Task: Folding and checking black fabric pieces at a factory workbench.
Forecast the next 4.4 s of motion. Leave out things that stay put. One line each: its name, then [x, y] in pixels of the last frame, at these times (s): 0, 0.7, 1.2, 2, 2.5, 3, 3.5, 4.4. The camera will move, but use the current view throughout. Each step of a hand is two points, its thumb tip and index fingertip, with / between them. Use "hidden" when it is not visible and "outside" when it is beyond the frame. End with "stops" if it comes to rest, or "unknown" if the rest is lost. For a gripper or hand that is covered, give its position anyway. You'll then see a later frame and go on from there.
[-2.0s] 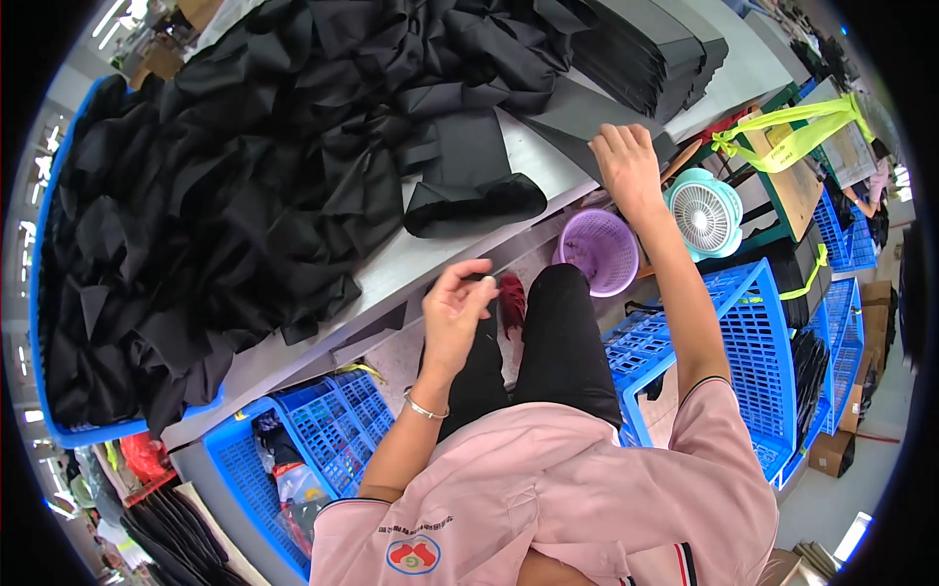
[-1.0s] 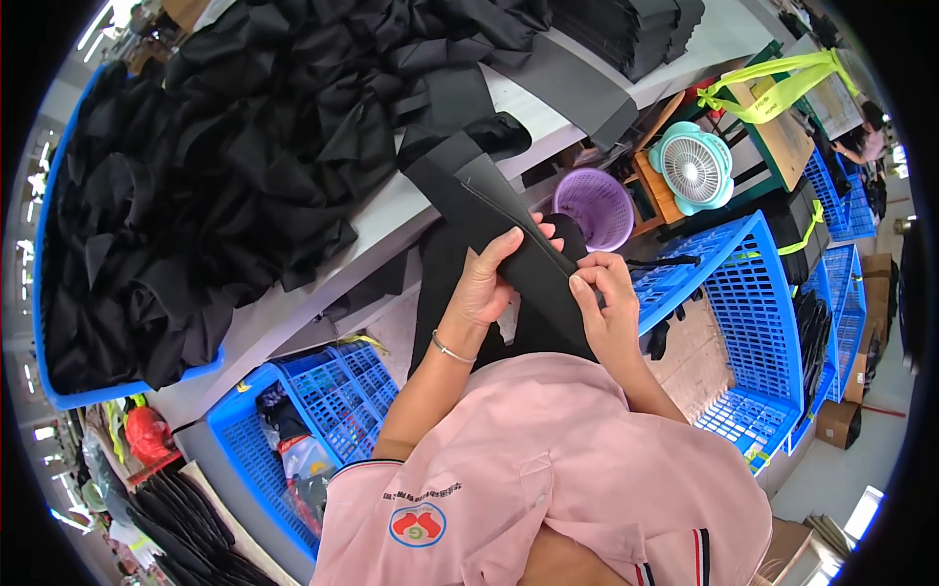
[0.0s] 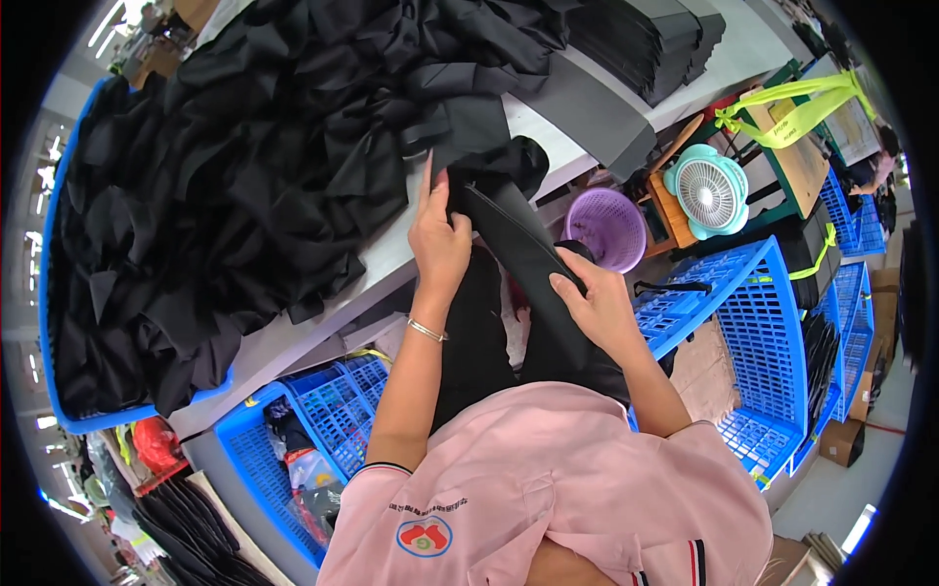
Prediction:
black fabric pouch with loop: [472, 135] [508, 187] [506, 186] [499, 210] [511, 196] [493, 171] [471, 166] [486, 262]
dark gray stiffener panel: [528, 261] [524, 295] [534, 304] hidden hidden hidden hidden hidden
left hand: [451, 217]/[449, 174] [499, 318]/[484, 259] [489, 285]/[478, 239] [498, 309]/[490, 260] [478, 300]/[460, 260] [474, 285]/[480, 265] [506, 278]/[512, 274] [454, 281]/[452, 264]
right hand: [557, 279]/[559, 251] [533, 223]/[523, 213] [543, 230]/[525, 216] [538, 229]/[515, 222] [507, 248]/[511, 226] [486, 259]/[483, 237] [459, 239]/[469, 237] [506, 350]/[501, 351]

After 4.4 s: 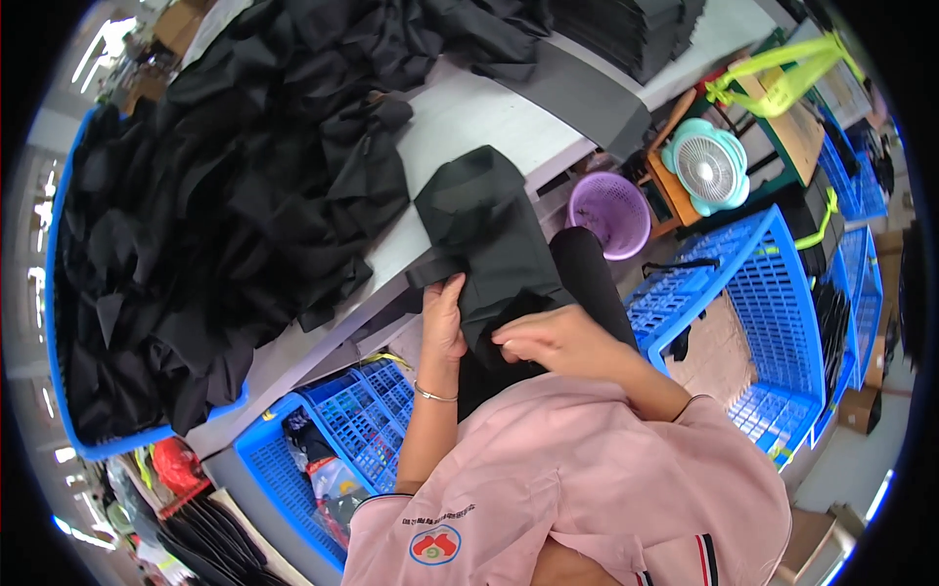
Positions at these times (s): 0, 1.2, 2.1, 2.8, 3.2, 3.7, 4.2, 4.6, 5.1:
black fabric pouch with loop: [491, 249] [716, 334] hidden hidden hidden hidden hidden hidden hidden
black fabric pouch with loop: hidden hidden [207, 167] [339, 160] [374, 172] [376, 173] [569, 384] [604, 494] [577, 584]
left hand: [461, 273]/[458, 257] [694, 532]/[737, 503] [332, 584]/[328, 567] [363, 302]/[327, 276] [462, 198]/[407, 156] [474, 194]/[473, 186] [608, 361]/[607, 355] [537, 245]/[540, 237] [421, 255]/[423, 252]
right hand: [520, 338]/[515, 339] [742, 338]/[734, 335] [513, 160]/[505, 145] [473, 149]/[467, 140] [523, 228]/[516, 220] [475, 214]/[467, 200] [528, 142]/[515, 141] [545, 232]/[534, 224] [566, 355]/[586, 320]

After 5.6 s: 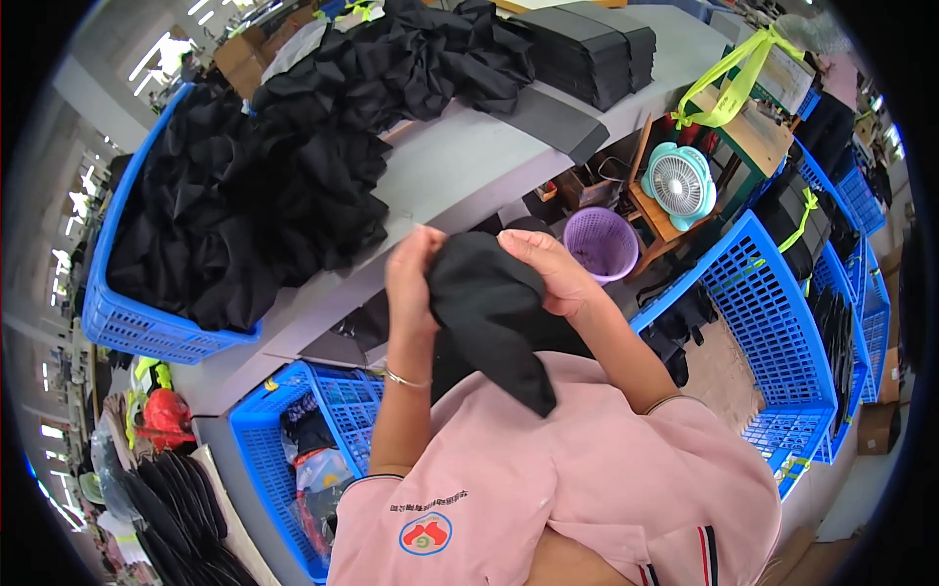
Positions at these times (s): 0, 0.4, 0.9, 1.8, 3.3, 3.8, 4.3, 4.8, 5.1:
black fabric pouch with loop: [490, 308] [522, 251] [457, 186] [365, 174] [411, 198] [416, 207] [428, 226] [427, 210] [409, 198]
left hand: [430, 230]/[449, 239] [527, 275]/[546, 261] [482, 241]/[497, 226] [437, 198]/[443, 182] [442, 196]/[440, 177] [449, 235]/[445, 211] [466, 279]/[458, 251] [461, 250]/[455, 224] [449, 226]/[448, 203]
right hand: [502, 236]/[490, 243] [486, 278]/[491, 287] [453, 259]/[454, 265] [433, 268]/[426, 237] [471, 196]/[475, 178] [484, 178]/[478, 183] [479, 200]/[472, 152] [498, 185]/[483, 162] [479, 196]/[479, 186]

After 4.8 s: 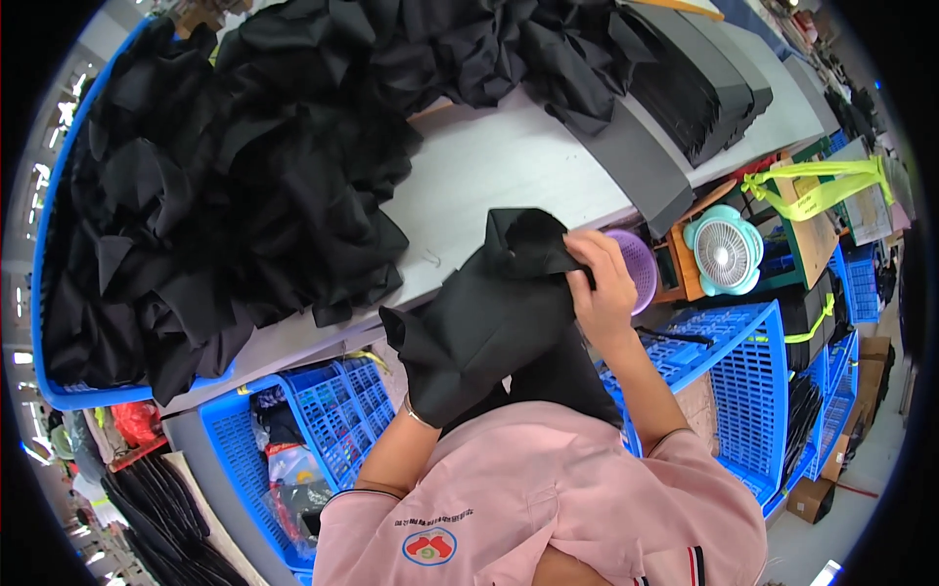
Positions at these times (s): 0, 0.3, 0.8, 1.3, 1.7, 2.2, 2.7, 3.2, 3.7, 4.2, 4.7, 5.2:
black fabric pouch with loop: [481, 315] [460, 295] [475, 178] [481, 181] [479, 180] [479, 180] [479, 180] [479, 180] [479, 180] [479, 180] [485, 179] [540, 204]
dark gray stiffener panel: [640, 164] [640, 164] [640, 164] [632, 149] [644, 145] [634, 176] [648, 169] [584, 266] [548, 318] [529, 309] [544, 302] hidden
left hand: [500, 336]/[498, 294] [495, 310]/[496, 268] [500, 297]/[496, 265] [518, 267]/[498, 229] [497, 263]/[491, 246] [587, 303]/[591, 293] [587, 309]/[593, 303] [585, 299]/[604, 281] [558, 309]/[571, 290] [509, 312]/[525, 291] [473, 214]/[463, 192] [558, 279]/[562, 266]
right hand: [571, 268]/[566, 241] [548, 290]/[552, 276] [539, 124]/[545, 122] [620, 184]/[632, 171] [639, 168]/[644, 168] [615, 204]/[623, 204] [622, 188]/[625, 185] [613, 310]/[611, 303] [577, 366]/[610, 338] [561, 350]/[561, 316] [565, 325]/[566, 296] [559, 300]/[564, 264]

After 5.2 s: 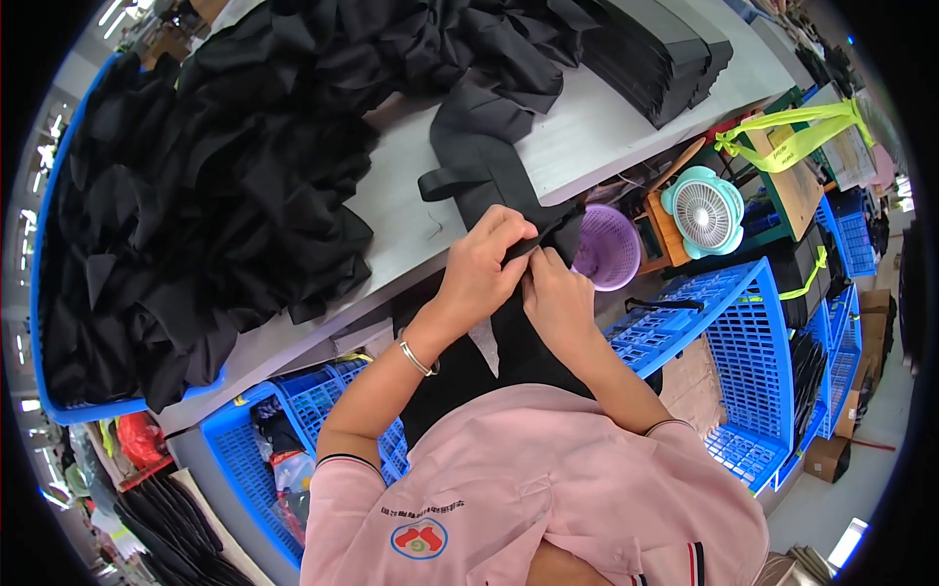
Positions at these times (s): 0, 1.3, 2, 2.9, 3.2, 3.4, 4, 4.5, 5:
black fabric pouch with loop: [491, 176] [512, 220] [494, 213] [501, 163] [486, 169] [485, 170] [463, 173] [450, 174] [447, 250]
left hand: [520, 248]/[521, 234] [493, 311]/[497, 268] [502, 327]/[490, 280] [487, 266]/[496, 264] [494, 253]/[500, 254] [470, 263]/[450, 256] [438, 232]/[447, 205] [533, 227]/[530, 208] [436, 274]/[429, 259]
right hand: [528, 272]/[528, 235] [539, 230]/[513, 219] [506, 262]/[480, 249] [492, 246]/[491, 236] [471, 231]/[475, 220] [465, 227]/[464, 218] [452, 243]/[451, 224] [444, 266]/[446, 234] [468, 351]/[467, 338]

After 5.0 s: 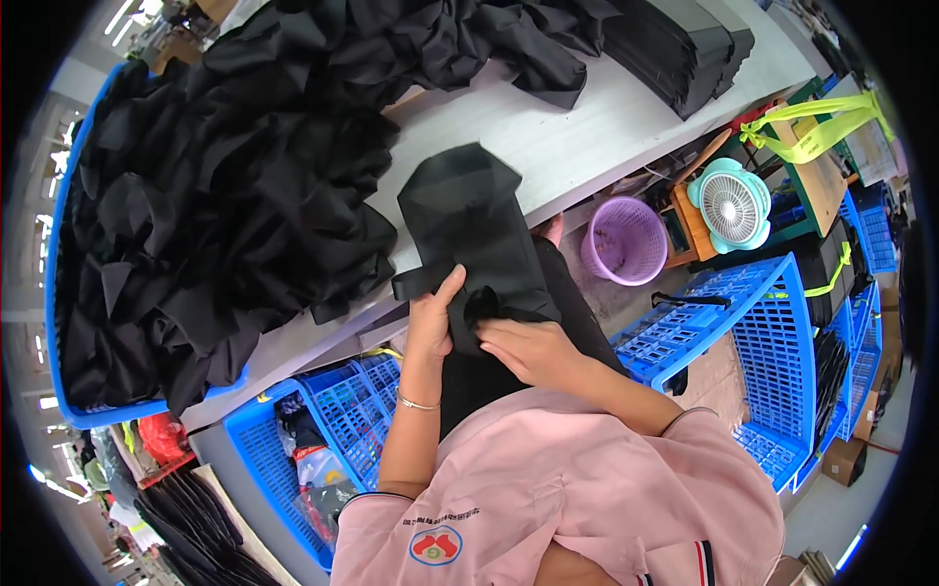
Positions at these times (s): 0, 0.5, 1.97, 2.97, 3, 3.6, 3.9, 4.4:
black fabric pouch with loop: [472, 246] [518, 288] [523, 301] [741, 354] [750, 357] hidden hidden hidden
crumpled black fabric pouch: [546, 67] [546, 67] [546, 67] [546, 67] [546, 67] [546, 67] [551, 62] [469, 158]
left hand: [461, 270]/[453, 255] [486, 329]/[478, 296] [487, 299]/[478, 273] [582, 327]/[578, 292] [577, 327]/[575, 295] [544, 310]/[542, 289] [534, 291]/[531, 264] [509, 216]/[508, 199]
right hand: [494, 349]/[493, 336] [564, 286]/[545, 273] [580, 285]/[565, 263] [762, 364]/[759, 364] [771, 370]/[768, 370] [612, 168]/[609, 156] [543, 103]/[539, 95] [541, 216]/[536, 204]

